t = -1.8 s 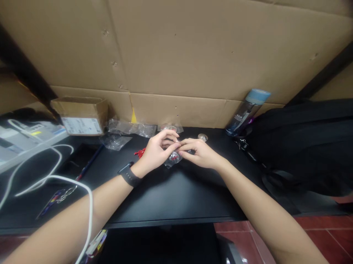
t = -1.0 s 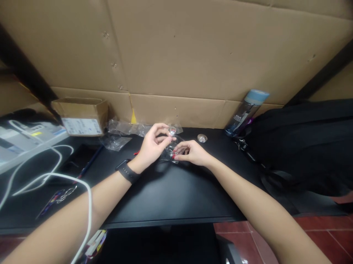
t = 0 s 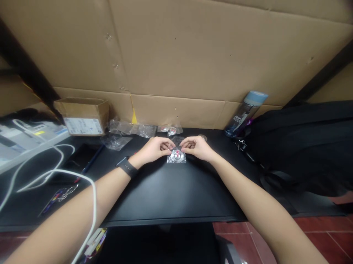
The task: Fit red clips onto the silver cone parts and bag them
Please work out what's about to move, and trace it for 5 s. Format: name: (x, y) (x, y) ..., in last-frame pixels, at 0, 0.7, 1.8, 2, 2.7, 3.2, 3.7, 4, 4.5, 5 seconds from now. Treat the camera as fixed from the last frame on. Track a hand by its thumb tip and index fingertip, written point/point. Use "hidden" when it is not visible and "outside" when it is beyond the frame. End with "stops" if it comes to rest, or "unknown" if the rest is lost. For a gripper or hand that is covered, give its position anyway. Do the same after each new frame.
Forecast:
clear bag with silver cones and red clips: (176, 154) (177, 155) (178, 153) (179, 151) (179, 146) (195, 130) (186, 130) stops
clear plastic bag: hidden hidden hidden hidden hidden hidden (147, 131) (147, 130) (165, 137) (160, 122)
left hand: (174, 153)/(175, 149) (170, 152)/(172, 154) (175, 156)/(179, 151) (176, 153)/(179, 150) (173, 146)/(174, 147) (158, 135)/(161, 136) (139, 127)/(138, 120) (141, 128)/(143, 127) (155, 132)/(158, 129) (153, 130)/(153, 120)
right hand: (180, 151)/(180, 147) (184, 154)/(182, 157) (182, 160)/(184, 156) (181, 157)/(185, 153) (186, 147)/(187, 150) (203, 130)/(201, 134) (194, 132)/(191, 132) (202, 141)/(200, 132) (201, 141)/(200, 134) (199, 141)/(199, 131)

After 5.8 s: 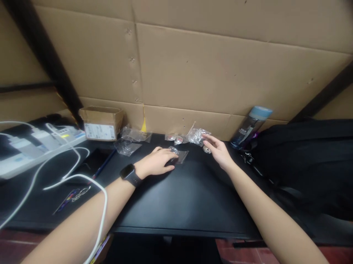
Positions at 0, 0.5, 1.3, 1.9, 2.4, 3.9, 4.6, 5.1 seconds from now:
clear plastic bag: (197, 136) (198, 139) (192, 159) (192, 158) (187, 157) stops
clear plastic bag: (178, 155) (156, 137) (152, 137) stops
silver cone: (207, 149) (207, 149) (207, 149) (207, 149) (207, 148) (193, 145) (184, 153) (184, 153)
red clip: hidden hidden hidden hidden hidden (177, 147) (184, 155) (183, 154)
left hand: (174, 165)/(179, 158) (152, 131)/(154, 131) (187, 166)/(191, 159) (182, 168)/(185, 163) (171, 149)/(174, 146) (179, 150)/(179, 146) (182, 152)/(184, 153) (182, 153)/(183, 155)
right hand: (203, 141)/(201, 135) (202, 143)/(200, 139) (190, 163)/(187, 157) (204, 152)/(202, 144) (207, 152)/(206, 144) (197, 147)/(196, 143) (189, 159)/(189, 146) (186, 162)/(189, 148)

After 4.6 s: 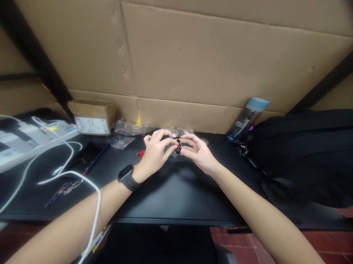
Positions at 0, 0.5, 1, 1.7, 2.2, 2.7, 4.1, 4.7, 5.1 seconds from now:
silver cone: (179, 146) (178, 145) (178, 145) (180, 148) (178, 149) (189, 165) (189, 168) stops
red clip: (178, 147) (177, 147) (178, 146) (178, 148) (182, 148) (188, 160) (191, 164) stops
left hand: (176, 145)/(177, 146) (176, 146)/(177, 147) (177, 143)/(179, 142) (182, 158)/(182, 142) (180, 157)/(181, 145) (178, 172)/(183, 167) (153, 144)/(155, 144) (151, 153)/(151, 154) (151, 153)/(150, 155)
right hand: (182, 152)/(183, 138) (179, 154)/(182, 140) (180, 155)/(181, 139) (183, 149)/(182, 148) (188, 149)/(188, 151) (190, 163)/(192, 164) (203, 144)/(201, 137) (202, 140)/(203, 134) (200, 140)/(202, 133)

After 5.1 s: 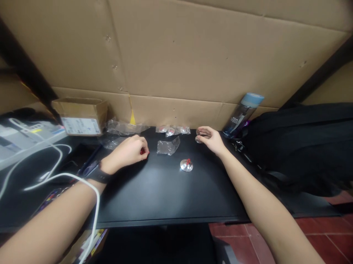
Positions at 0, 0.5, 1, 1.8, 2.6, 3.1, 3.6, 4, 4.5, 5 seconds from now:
silver cone: (199, 136) (191, 137) (175, 145) (170, 151) (169, 151) (168, 150) (171, 149) (170, 149) (171, 153) (182, 155)
red clip: hidden (151, 148) (170, 150) (171, 154) (168, 154) (170, 152) (172, 150) (166, 151) (168, 153) (186, 154)
left hand: (147, 153)/(146, 155) (151, 148)/(150, 150) (168, 149)/(169, 149) (170, 152)/(171, 154) (168, 150)/(170, 153) (169, 153)/(170, 153) (173, 154)/(174, 142) (171, 160)/(172, 143) (171, 162)/(174, 147) (173, 162)/(175, 148)
right hand: (197, 137)/(198, 130) (191, 141)/(191, 131) (178, 152)/(177, 138) (173, 161)/(172, 145) (171, 161)/(171, 145) (171, 162)/(170, 144) (174, 157)/(171, 143) (175, 151)/(174, 150) (177, 152)/(176, 154) (188, 150)/(189, 151)

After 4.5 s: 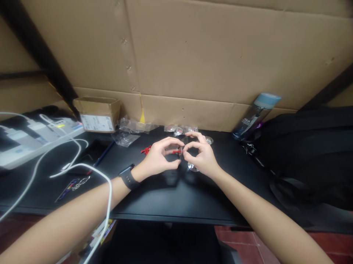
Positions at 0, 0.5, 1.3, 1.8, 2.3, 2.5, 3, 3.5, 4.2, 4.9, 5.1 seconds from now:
silver cone: (193, 166) (193, 166) (197, 168) (194, 165) (180, 145) (179, 146) (179, 147) (181, 148) (186, 152) (188, 154) (188, 151)
silver cone: (181, 152) (191, 155) (202, 156) (200, 156) (183, 145) (182, 146) (181, 146) (182, 148) (187, 152) (189, 154) (189, 151)
red clip: (176, 152) (195, 153) (205, 154) (201, 153) (185, 145) (185, 148) (184, 148) (186, 146) (191, 150) (191, 152) (187, 149)
left hand: (180, 161)/(183, 146) (181, 161)/(184, 148) (188, 166)/(198, 162) (195, 162)/(194, 164) (180, 144)/(180, 147) (179, 144)/(180, 146) (178, 145)/(179, 147) (180, 147)/(183, 145) (177, 163)/(184, 153) (177, 160)/(179, 148) (177, 160)/(179, 148)
right hand: (186, 152)/(185, 153) (197, 150)/(197, 151) (206, 157)/(203, 156) (202, 154)/(202, 155) (186, 148)/(185, 146) (184, 150)/(185, 147) (184, 151)/(180, 140) (184, 154)/(181, 142) (188, 157)/(182, 148) (187, 158)/(184, 153) (186, 157)/(182, 147)

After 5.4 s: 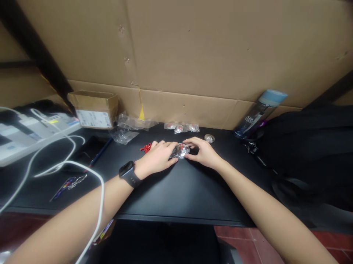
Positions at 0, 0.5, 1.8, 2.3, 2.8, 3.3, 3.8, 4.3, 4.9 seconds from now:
clear plastic bag: (177, 152) (177, 152) (176, 153) (174, 159) (172, 160) (172, 159) (172, 164) (173, 166) (175, 167)
silver cone: (183, 151) (181, 151) (179, 152) (180, 154) (180, 155) (177, 155) stops
silver cone: (184, 150) (182, 150) (180, 151) (180, 154) (181, 154) (178, 154) stops
left hand: (178, 159)/(180, 147) (178, 159)/(180, 144) (177, 159)/(180, 146) (175, 148)/(181, 149) stops
right hand: (185, 155)/(182, 144) (185, 156)/(183, 144) (184, 155)/(181, 149) (185, 156)/(180, 149) (187, 155)/(181, 152) (187, 157)/(178, 150) (187, 155)/(181, 154) (191, 155)/(179, 151) (176, 172)/(177, 152)

